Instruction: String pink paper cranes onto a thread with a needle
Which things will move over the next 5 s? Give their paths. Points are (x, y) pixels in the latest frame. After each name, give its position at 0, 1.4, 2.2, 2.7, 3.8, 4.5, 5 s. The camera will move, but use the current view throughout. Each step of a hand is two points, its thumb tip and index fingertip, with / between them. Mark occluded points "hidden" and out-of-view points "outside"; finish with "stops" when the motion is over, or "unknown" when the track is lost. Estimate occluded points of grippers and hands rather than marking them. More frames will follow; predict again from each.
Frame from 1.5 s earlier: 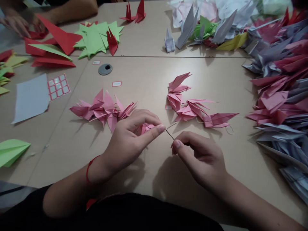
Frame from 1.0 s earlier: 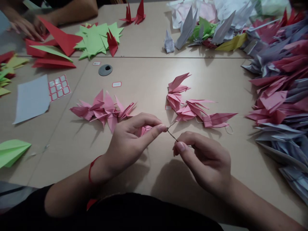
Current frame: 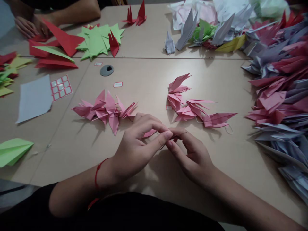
needle with pale thread loop: hidden hidden (165, 144) (164, 148) (162, 151) (166, 150) (165, 149)
dark thread: hidden (166, 139) (165, 144) (162, 139) (159, 146) stops
left hand: (170, 135)/(170, 137) (162, 149)/(167, 148) (160, 148)/(167, 149) (161, 146)/(164, 150) (157, 150)/(159, 150) (157, 147)/(156, 150) (154, 145)/(154, 149)
right hand: (168, 142)/(165, 136) (169, 143)/(157, 141) (166, 144)/(164, 152) (168, 145)/(165, 150) (163, 153)/(172, 165) (175, 152)/(168, 155) (176, 152)/(169, 154)

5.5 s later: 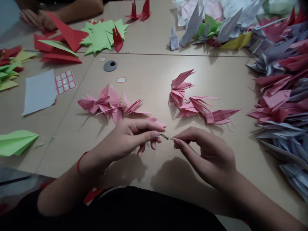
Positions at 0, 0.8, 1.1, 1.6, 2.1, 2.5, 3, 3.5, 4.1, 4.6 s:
needle with pale thread loop: (170, 139) (174, 135) (174, 135) (172, 133) hidden hidden hidden (165, 135) (166, 136) (165, 144)
dark thread: (164, 136) (170, 132) (170, 135) (166, 135) (167, 134) (167, 136) (167, 138) (166, 139) (164, 135) (161, 139)
left hand: (162, 134)/(167, 132) (160, 142)/(174, 142) (164, 139)/(170, 145) (166, 137)/(167, 146) (164, 137)/(171, 142) (165, 138)/(169, 144) (164, 138)/(165, 143) (164, 137)/(162, 135) (155, 135)/(156, 134) (134, 131)/(136, 132)
right hand: (178, 141)/(175, 144) (178, 145)/(173, 142) (177, 143)/(175, 144) (179, 141)/(181, 141) (173, 142)/(169, 137) (172, 142)/(163, 134) (171, 141)/(169, 144) (172, 141)/(171, 143) (171, 141)/(174, 143) (172, 144)/(165, 148)

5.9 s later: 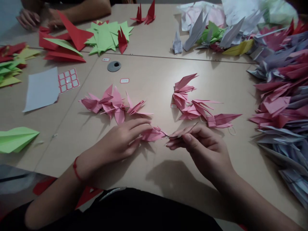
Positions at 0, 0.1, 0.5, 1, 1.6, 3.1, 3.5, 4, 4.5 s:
pink paper crane: (153, 134) (154, 137) (151, 149) (152, 160) (144, 131) (162, 137) (161, 134) (168, 139) (173, 139)
string of pink paper cranes: (112, 104) (112, 104) (116, 111) (118, 116) (112, 107) (115, 112) stops
needle with pale thread loop: (192, 128) (193, 126) (194, 123) (196, 126) (163, 140) hidden hidden hidden hidden
dark thread: (168, 135) (171, 134) (165, 138) (168, 143) (163, 153) (161, 154) (157, 159) (161, 156) (162, 155)
left hand: (139, 137)/(155, 127) (141, 139)/(156, 132) (136, 150)/(147, 156) (136, 166)/(150, 177) (134, 123)/(130, 124) (148, 152)/(152, 147) (142, 142)/(148, 140) (147, 154)/(154, 148) (143, 182)/(163, 143)
right hand: (185, 135)/(184, 139) (187, 132)/(186, 135) (188, 126)/(187, 129) (191, 131)/(192, 136) (169, 144)/(164, 145) (171, 146)/(171, 142) (170, 147)/(174, 147) (173, 145)/(174, 143) (176, 143)/(176, 147)

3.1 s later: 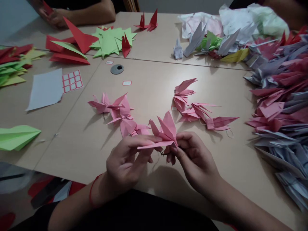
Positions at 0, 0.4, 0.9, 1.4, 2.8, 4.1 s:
pink paper crane: (164, 136) (163, 134) (169, 139) (174, 138) (160, 144) (158, 143)
dark thread: (162, 153) (158, 158) (162, 155) (163, 154) (175, 148) (179, 140)
left hand: (149, 151)/(154, 145) (144, 141)/(150, 139) (149, 152)/(156, 146) (146, 176)/(164, 142) (159, 138)/(163, 142) (157, 138)/(157, 141)
right hand: (171, 145)/(172, 142) (170, 146)/(175, 146) (173, 144)/(174, 143) (176, 142)/(176, 147) (179, 148)/(176, 138) (184, 147)/(186, 149)

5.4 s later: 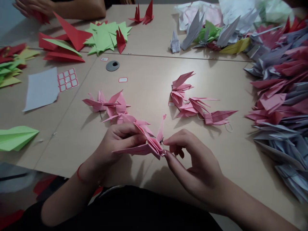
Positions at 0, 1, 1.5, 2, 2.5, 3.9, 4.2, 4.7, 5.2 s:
pink paper crane: (148, 144) (166, 99) (165, 105) (166, 106) (167, 109) (167, 103) (167, 106) (165, 110) (160, 102)
needle with pale thread loop: (163, 153) (178, 110) (176, 108) hidden hidden (177, 112) (179, 113) hidden hidden
dark thread: (163, 144) (156, 119) (159, 117) (159, 116) (177, 116) (174, 119) (175, 118) (177, 117) (176, 122)
left hand: (149, 136)/(149, 140) (166, 95)/(165, 101) (166, 100)/(165, 105) (166, 102)/(164, 106) (165, 104)/(166, 107) (165, 99)/(165, 104) (168, 100)/(167, 107) (169, 106)/(168, 111) (163, 101)/(163, 103)
right hand: (169, 154)/(163, 149) (184, 112)/(183, 112) (177, 121)/(176, 105) (177, 117)/(176, 110) (176, 119)/(180, 117) (185, 115)/(177, 111) (183, 116)/(175, 109) (185, 116)/(182, 119) (183, 118)/(186, 120)

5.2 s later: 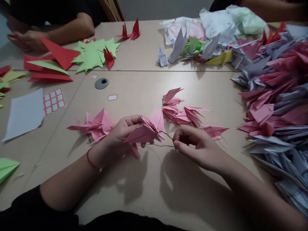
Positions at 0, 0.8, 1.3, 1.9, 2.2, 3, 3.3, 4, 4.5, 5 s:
pink paper crane: (148, 130) (156, 138) (151, 119) (154, 118) stops
needle with pale thread loop: hidden hidden (177, 140) (173, 141) (176, 150) (184, 137) (186, 137) (172, 145) (169, 148) (172, 146)
dark thread: (168, 144) (168, 140) (170, 151) (170, 151) (172, 144) (172, 146) (170, 146) (166, 149) (166, 147) (169, 151)
left hand: (152, 128)/(152, 129) (155, 134)/(155, 137) (150, 121)/(152, 120) (160, 142)/(161, 134) (167, 150)/(171, 152) (167, 133)/(162, 132) (163, 131)/(162, 133) (168, 141)/(164, 136) (166, 144)/(169, 142) (169, 149)/(174, 149)
right hand: (175, 143)/(178, 146) (173, 149)/(173, 152) (189, 141)/(191, 144) (183, 140)/(183, 145) (181, 147)/(182, 152) (188, 140)/(186, 146) (192, 142)/(189, 148) (178, 147)/(174, 146) (172, 150)/(169, 150) (170, 146)/(169, 151)

